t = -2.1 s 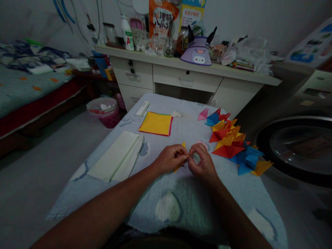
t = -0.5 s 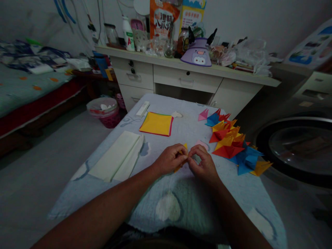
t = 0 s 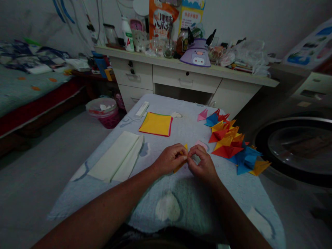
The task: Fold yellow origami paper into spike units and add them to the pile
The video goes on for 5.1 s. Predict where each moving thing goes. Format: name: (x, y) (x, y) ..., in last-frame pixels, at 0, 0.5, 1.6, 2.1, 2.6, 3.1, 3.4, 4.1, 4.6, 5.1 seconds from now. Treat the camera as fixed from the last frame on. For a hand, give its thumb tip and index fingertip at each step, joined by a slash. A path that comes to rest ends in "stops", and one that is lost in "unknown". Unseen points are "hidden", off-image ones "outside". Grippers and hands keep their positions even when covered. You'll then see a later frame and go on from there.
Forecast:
yellow folded origami unit: (182, 157) (182, 156) (183, 159) (184, 158) (184, 164) (201, 145) (237, 137) (240, 132) (244, 131) (244, 131)
left hand: (186, 158)/(187, 160) (185, 159)/(187, 146) (183, 154)/(184, 153) (185, 154)/(184, 154) (185, 158)/(182, 146) (178, 143)/(177, 142) (180, 149)/(178, 143) (179, 151)/(178, 145) (179, 149)/(177, 145) (169, 144)/(172, 143)
right hand: (189, 158)/(189, 159) (191, 156)/(191, 157) (193, 153)/(193, 155) (193, 152)/(189, 146) (186, 161)/(186, 158) (211, 146)/(213, 145) (250, 139)/(252, 137) (243, 131)/(244, 126) (188, 146)/(185, 145) (185, 149)/(183, 147)

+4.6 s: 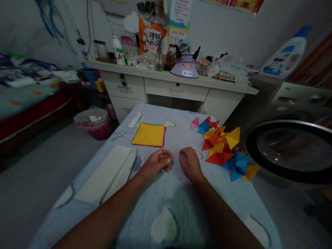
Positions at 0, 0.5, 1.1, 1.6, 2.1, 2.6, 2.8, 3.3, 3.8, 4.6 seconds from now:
yellow square paper sheet: (149, 135) (149, 135) (149, 135) (149, 135) (150, 135) (150, 132) (149, 132) (150, 133) (151, 132) (176, 145)
left hand: (172, 161)/(171, 156) (163, 156)/(165, 154) (158, 152)/(157, 142) (159, 152)/(158, 144) (159, 148)/(160, 141) (154, 142)/(155, 141) (152, 141)/(154, 140) (153, 140)/(154, 144) (152, 142)/(152, 143) (161, 138)/(161, 138)

